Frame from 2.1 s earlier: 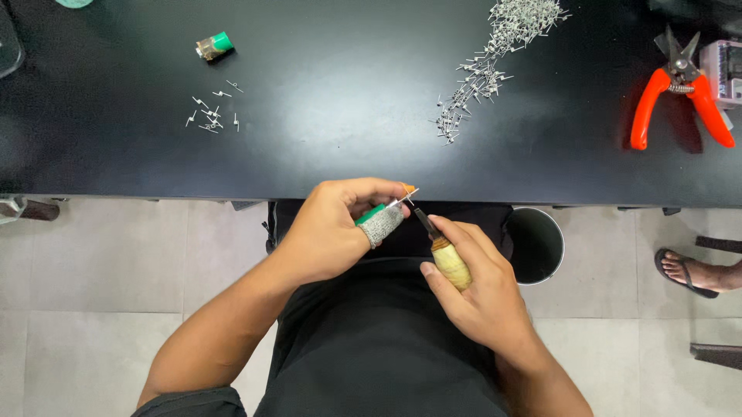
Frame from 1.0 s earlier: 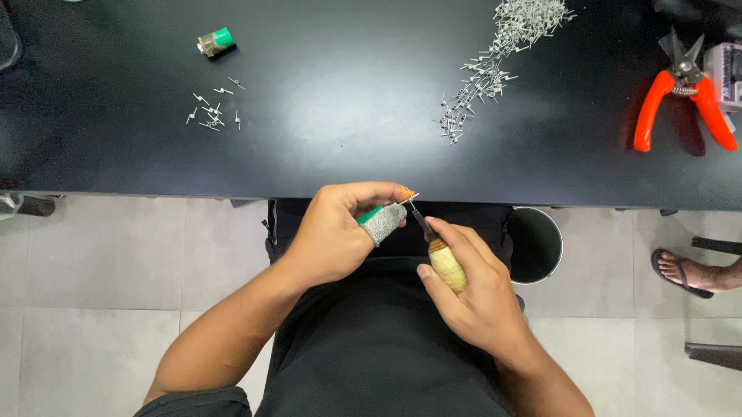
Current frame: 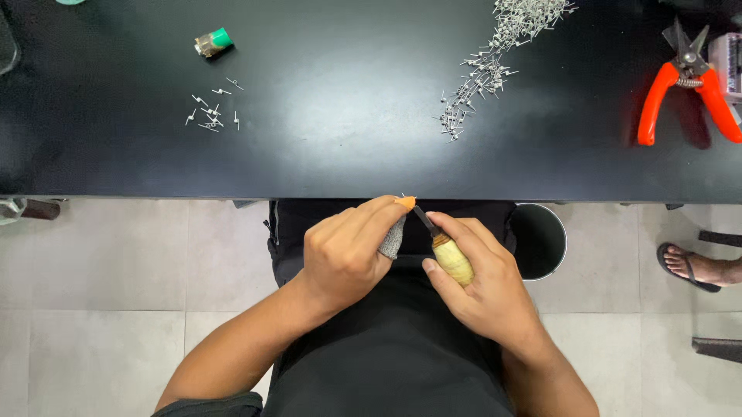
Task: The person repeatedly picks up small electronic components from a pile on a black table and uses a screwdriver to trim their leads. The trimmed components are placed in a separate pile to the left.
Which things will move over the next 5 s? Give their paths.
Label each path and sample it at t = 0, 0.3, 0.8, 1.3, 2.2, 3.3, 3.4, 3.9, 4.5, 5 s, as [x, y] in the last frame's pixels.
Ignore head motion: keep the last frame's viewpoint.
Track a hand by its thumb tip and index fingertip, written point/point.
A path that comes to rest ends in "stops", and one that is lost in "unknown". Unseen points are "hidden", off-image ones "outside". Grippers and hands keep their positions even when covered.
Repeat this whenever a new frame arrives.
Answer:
blade tool with yellowish wooden handle: [446, 249] [443, 254] [440, 249] [479, 286] [533, 209] [523, 78] [557, 81] [514, 195] [452, 241] [452, 243]
green-handled pin holder: [379, 234] [384, 242] [373, 232] hidden hidden [377, 205] [391, 205] [412, 232] [379, 211] [386, 217]
small silver component with leads: [405, 196] [404, 205] [403, 201] [410, 305] hidden [229, 110] stops
small silver component with leads: hidden hidden hidden hidden hidden hidden [490, 115] [456, 210] [417, 186] [426, 195]
left hand: [375, 218]/[406, 209] [404, 212]/[405, 216] [405, 213]/[400, 201] [400, 304]/[388, 301] [361, 251]/[366, 233] [408, 200]/[410, 170] [425, 203]/[429, 178] [426, 216]/[452, 209] [415, 210]/[422, 189] [417, 215]/[429, 193]
right hand: [431, 262]/[432, 215] [430, 265]/[427, 220] [438, 251]/[437, 210] [475, 286]/[450, 282] [506, 198]/[504, 179] [479, 103]/[490, 67] [486, 105]/[508, 74] [456, 209]/[479, 180] [434, 254]/[442, 201] [432, 253]/[436, 207]

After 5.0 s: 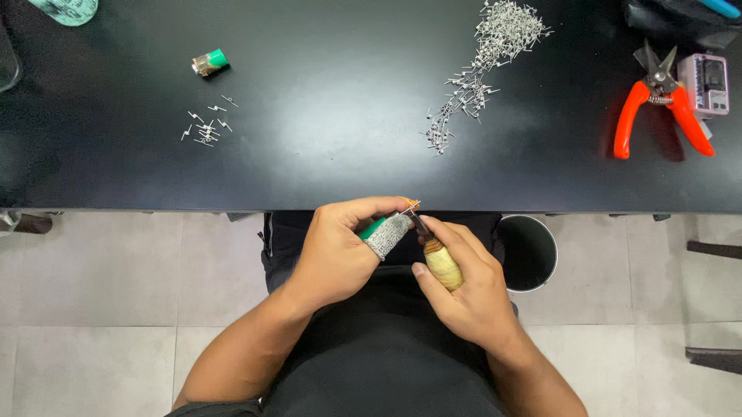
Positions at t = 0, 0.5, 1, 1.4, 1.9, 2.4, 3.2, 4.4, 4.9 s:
blade tool with yellowish wooden handle: [437, 254] [435, 252] [434, 256] [431, 254] [430, 259] [462, 262] [526, 170] [500, 213] [484, 238]
green-handled pin holder: [373, 228] [370, 227] [366, 227] [367, 221] [368, 225] [359, 217] [232, 172] [398, 242] [394, 255]
small silver component with leads: [412, 207] [411, 197] [409, 208] [407, 206] [407, 212] [399, 205] [267, 147] hidden hidden
small silver component with leads: hidden hidden hidden hidden hidden hidden hidden [439, 230] [435, 246]
left hand: [403, 226]/[414, 205] [377, 204]/[397, 198] [393, 226]/[409, 211] [394, 225]/[408, 207] [388, 229]/[410, 213] [391, 218]/[402, 204] [273, 173]/[277, 152] [417, 242]/[433, 225] [415, 259]/[430, 231]
right hand: [419, 264]/[421, 219] [420, 265]/[424, 219] [419, 263]/[423, 221] [418, 265]/[421, 222] [413, 271]/[416, 228] [439, 277]/[444, 228] [481, 186]/[543, 119] [446, 230]/[471, 198] [427, 250]/[453, 224]

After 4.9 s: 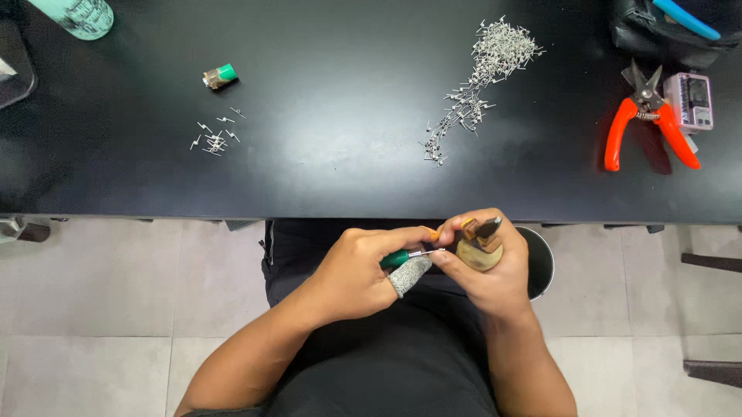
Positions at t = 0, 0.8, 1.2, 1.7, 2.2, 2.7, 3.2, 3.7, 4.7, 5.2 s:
blade tool with yellowish wooden handle: [482, 243] [431, 258] [429, 257] [432, 263] [433, 262] [434, 263] [436, 262] [443, 261] [433, 261] [477, 278]
green-handled pin holder: [395, 258] [368, 234] [367, 234] [366, 234] [364, 234] [366, 227] [368, 234] [368, 236] [369, 241] hidden
small silver component with leads: [435, 250] [405, 211] [407, 204] [406, 211] [408, 215] [402, 208] [406, 219] [405, 209] [400, 215] [400, 255]
left hand: [416, 263]/[431, 236] [402, 230]/[409, 207] [381, 217]/[399, 205] [353, 230]/[395, 206] [401, 235]/[410, 223] [370, 236]/[404, 210] [390, 239]/[409, 222] [366, 228]/[398, 215] [398, 226]/[398, 216] [395, 278]/[394, 271]
right hand: [427, 255]/[452, 230] [414, 268]/[417, 225] [414, 268]/[418, 225] [415, 271]/[420, 228] [415, 271]/[419, 228] [417, 274]/[418, 230] [419, 273]/[421, 231] [425, 274]/[426, 228] [425, 267]/[422, 226] [462, 282]/[451, 265]

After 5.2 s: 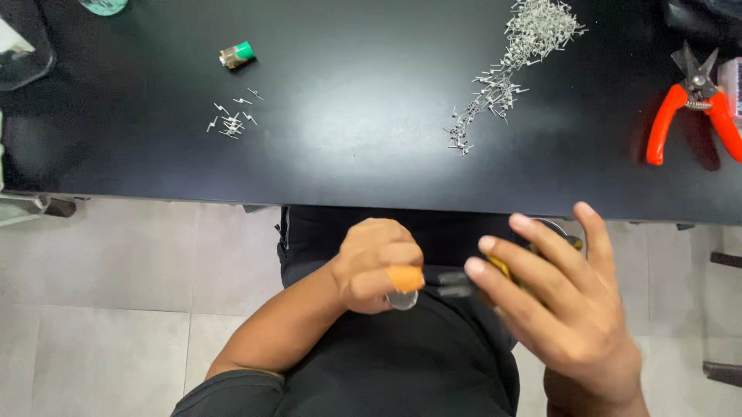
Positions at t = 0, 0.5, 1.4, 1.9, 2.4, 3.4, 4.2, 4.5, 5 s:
blade tool with yellowish wooden handle: [501, 278] [485, 292] [489, 291] [485, 293] [572, 199] [528, 125] [531, 234] [494, 239] [453, 257]
small silver component with leads: [418, 249] [418, 309] [420, 297] [419, 308] [356, 238] [264, 133] stops
small silver component with leads: hidden hidden hidden hidden hidden hidden [465, 240] [446, 219] [425, 205]
left hand: [413, 274]/[412, 266] [405, 300]/[404, 298] [412, 295]/[402, 296] [408, 301]/[407, 300] [382, 286]/[379, 277] [414, 231]/[414, 200] [441, 250]/[466, 235] [437, 235]/[452, 217] [423, 222]/[430, 201]
right hand: [484, 281]/[474, 263] [480, 277]/[454, 280] [484, 296]/[466, 280] [476, 295]/[458, 282] [514, 190]/[541, 160] [479, 142]/[493, 117] [471, 235]/[505, 212] [453, 244]/[493, 212] [433, 266]/[439, 222]

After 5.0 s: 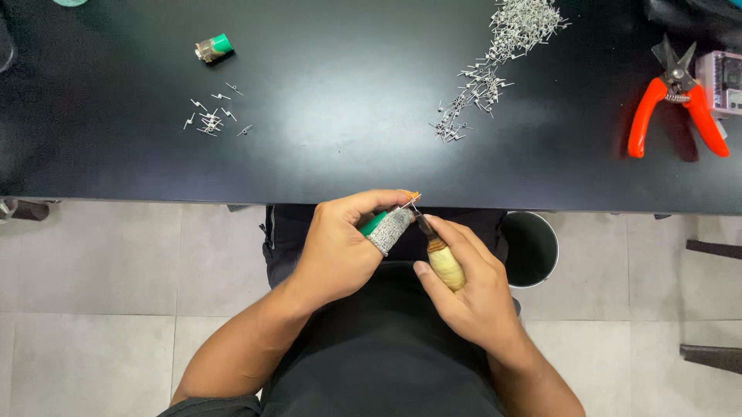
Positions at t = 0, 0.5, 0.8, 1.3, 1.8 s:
left hand: [409, 219]/[416, 197] [364, 229]/[411, 192] [392, 223]/[407, 204] [394, 215]/[408, 198] [389, 228]/[413, 209]

